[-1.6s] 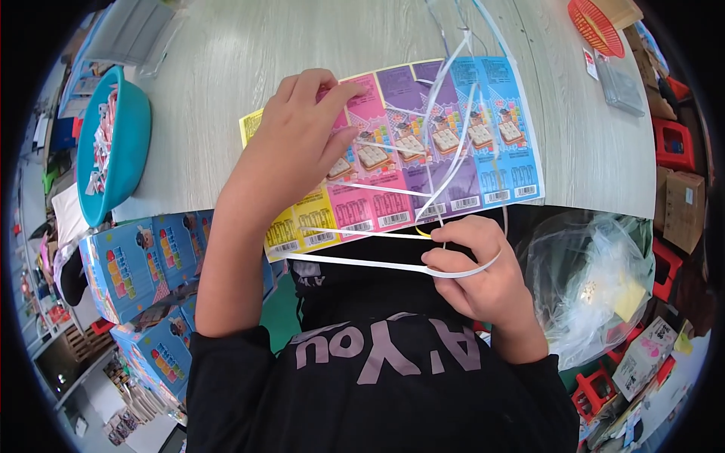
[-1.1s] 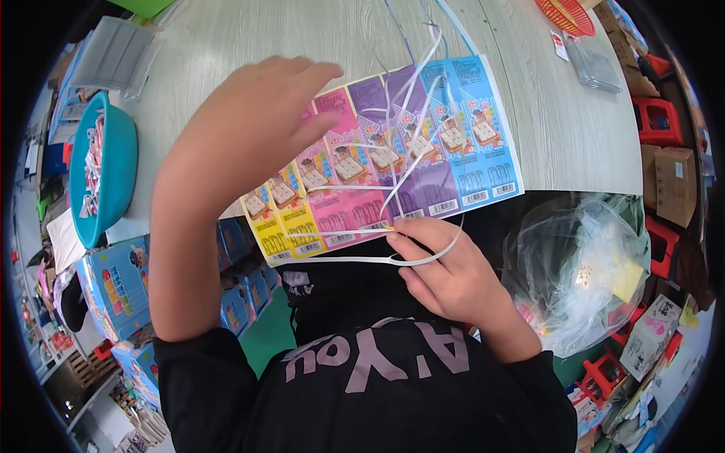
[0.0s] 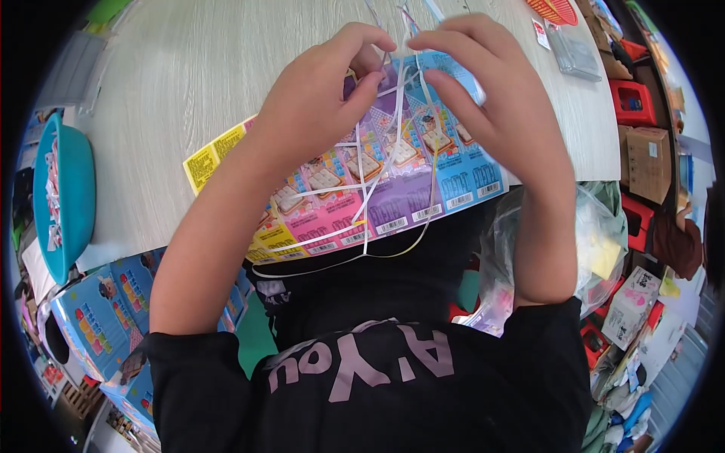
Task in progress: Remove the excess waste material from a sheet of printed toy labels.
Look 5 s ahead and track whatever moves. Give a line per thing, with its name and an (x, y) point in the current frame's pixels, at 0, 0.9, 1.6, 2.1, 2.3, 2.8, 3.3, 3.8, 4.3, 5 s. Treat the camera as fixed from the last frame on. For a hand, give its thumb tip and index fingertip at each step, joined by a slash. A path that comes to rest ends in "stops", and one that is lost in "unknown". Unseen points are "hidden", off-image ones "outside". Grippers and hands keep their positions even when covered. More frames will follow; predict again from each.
colorful printed label sheet: (351, 164) (351, 164) (351, 164) (351, 164) (351, 164) (351, 164) (351, 164) (351, 164) (351, 164) (316, 121)
white label waste strips: (385, 164) (401, 153) (413, 153) (416, 149) (419, 153) (405, 154) (416, 144) (423, 150) (423, 148) (387, 101)
left hand: (378, 76)/(387, 49) (386, 75)/(393, 28) (396, 105)/(419, 95) (394, 108)/(419, 95) (389, 113)/(414, 100) (365, 127)/(393, 108) (362, 138)/(394, 120) (382, 138)/(415, 109) (378, 118)/(411, 92) (318, 57)/(339, 30)
right hand: (441, 76)/(432, 49) (454, 99)/(449, 84) (468, 93)/(455, 61) (468, 58)/(450, 42) (454, 66)/(448, 58) (436, 67)/(437, 60) (440, 67)/(449, 59) (453, 69)/(459, 51) (468, 58)/(458, 45) (479, 62)/(480, 53)

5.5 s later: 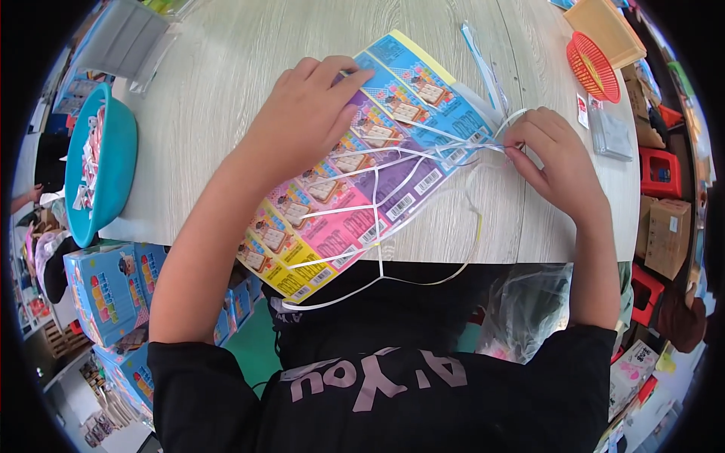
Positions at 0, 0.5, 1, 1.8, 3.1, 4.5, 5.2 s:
colorful printed label sheet: (346, 164) (280, 133) (251, 109) (229, 78) (213, 72) stops
white label waste strips: (425, 170) (422, 145) (412, 134) (412, 126) (464, 139) (512, 167) (385, 152)
left hand: (350, 106)/(365, 74) (269, 71)/(278, 44) (242, 56)/(251, 31) (218, 44)/(226, 27) (372, 65)/(385, 43) (435, 159)/(479, 152) (382, 205)/(382, 155)
right hand: (514, 151)/(517, 144) (515, 144)/(518, 138) (517, 140)/(520, 134) (542, 153)/(546, 143) (552, 161)/(553, 154) (514, 198)/(551, 143) (404, 209)/(396, 185)

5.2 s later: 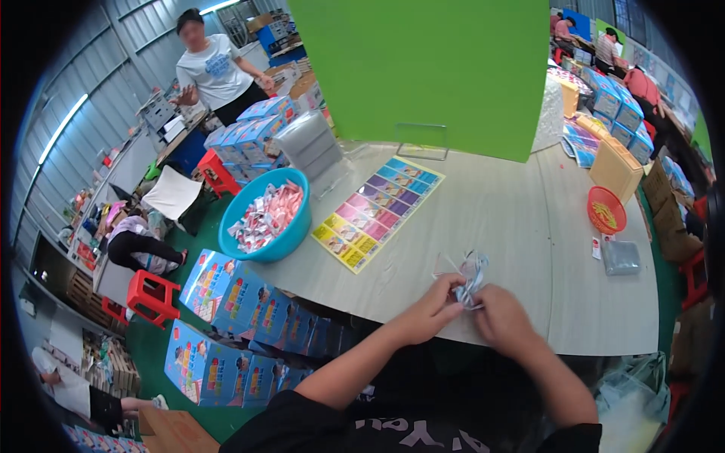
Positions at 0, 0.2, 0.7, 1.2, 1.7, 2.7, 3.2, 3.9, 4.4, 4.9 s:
white label waste strips: (470, 281) (478, 282) (487, 300) (527, 262) (466, 198) (484, 213) (479, 209) (472, 214) (467, 217) hidden
left hand: (464, 310)/(468, 283) (450, 274)/(469, 274) (466, 316)/(480, 282) (452, 266)/(473, 257) (458, 177)/(471, 186) (457, 194)/(503, 206) (450, 192)/(499, 201) (444, 190)/(485, 193) (421, 175)/(473, 183) (448, 186)/(498, 200)
right hand: (475, 317)/(473, 300) (450, 309)/(448, 296) (468, 319)/(491, 302) (527, 268)/(542, 256) (471, 232)/(471, 206) (478, 213)/(475, 203) (459, 228)/(464, 210) (424, 253)/(424, 211) (463, 225)/(463, 196) (451, 230)/(456, 194)

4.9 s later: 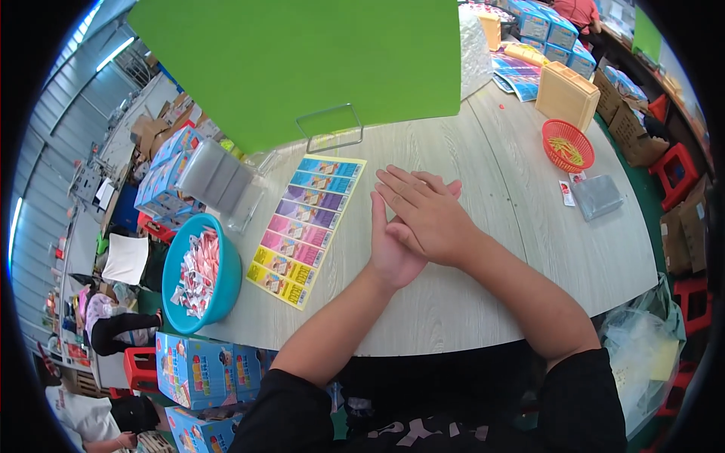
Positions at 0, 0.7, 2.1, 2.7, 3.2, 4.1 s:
right hand: (388, 234)/(381, 187) (361, 241)/(354, 195) (618, 443)/(614, 443) (642, 387)/(642, 381) (625, 378)/(627, 375) (672, 383)/(671, 382)

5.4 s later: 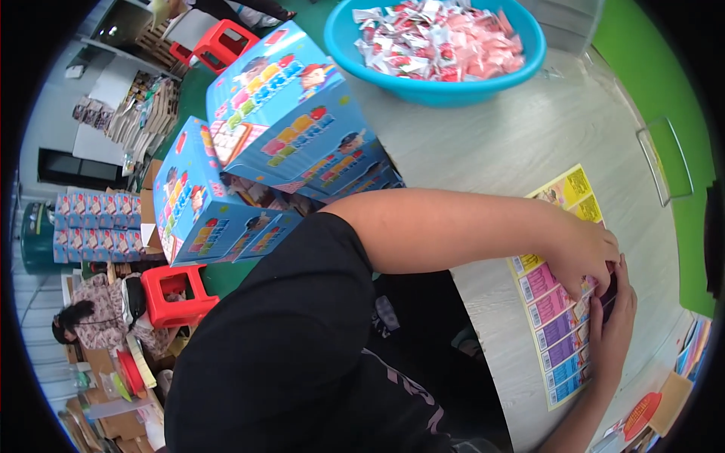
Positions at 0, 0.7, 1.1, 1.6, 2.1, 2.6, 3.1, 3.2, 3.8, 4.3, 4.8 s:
colorful printed label sheet: (564, 294) (541, 275) (551, 274) (551, 274) (550, 265) (565, 287) (576, 305) (578, 305) (578, 319) (581, 316) (559, 331)
left hand: (576, 298)/(595, 294) (565, 281)/(593, 261) (569, 285)/(593, 265) (573, 280)/(594, 269) (587, 187)/(586, 188) (587, 194)/(588, 186) (587, 242)/(593, 212) (590, 244)/(597, 215) (599, 261)/(603, 242) (600, 254)/(600, 238) (593, 264)/(590, 252)
right hand: (599, 299)/(615, 264) (589, 292)/(608, 261) (597, 358)/(618, 336) (599, 367)/(619, 349) (599, 367)/(619, 350) (601, 379)/(621, 357) (612, 359)/(626, 344) (611, 357)/(628, 341) (621, 355)/(620, 350) (625, 356)/(622, 352) (612, 359)/(610, 356)

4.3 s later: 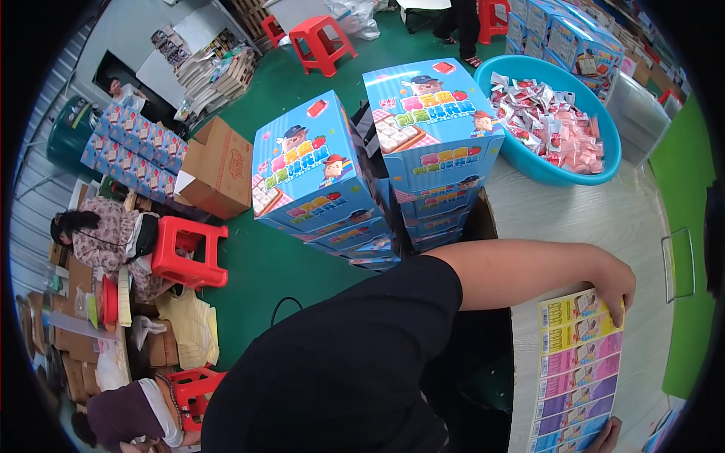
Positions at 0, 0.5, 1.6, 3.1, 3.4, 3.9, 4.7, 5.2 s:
colorful printed label sheet: (580, 383) (559, 392) (549, 389) (539, 404) (539, 400) (576, 373) stops
left hand: (613, 327)/(615, 316) (606, 333)/(605, 324) (597, 337)/(595, 330) (584, 388)/(590, 375) (582, 388)/(588, 376) (615, 353)/(618, 340) (606, 376)/(616, 363) (607, 377)/(614, 368)
right hand: (610, 422)/(608, 419) (598, 424)/(597, 422) (593, 429)/(593, 433) (583, 418)/(582, 431) (582, 418)/(580, 432) (596, 429)/(599, 427) (603, 427)/(604, 424) (606, 431)/(606, 429)

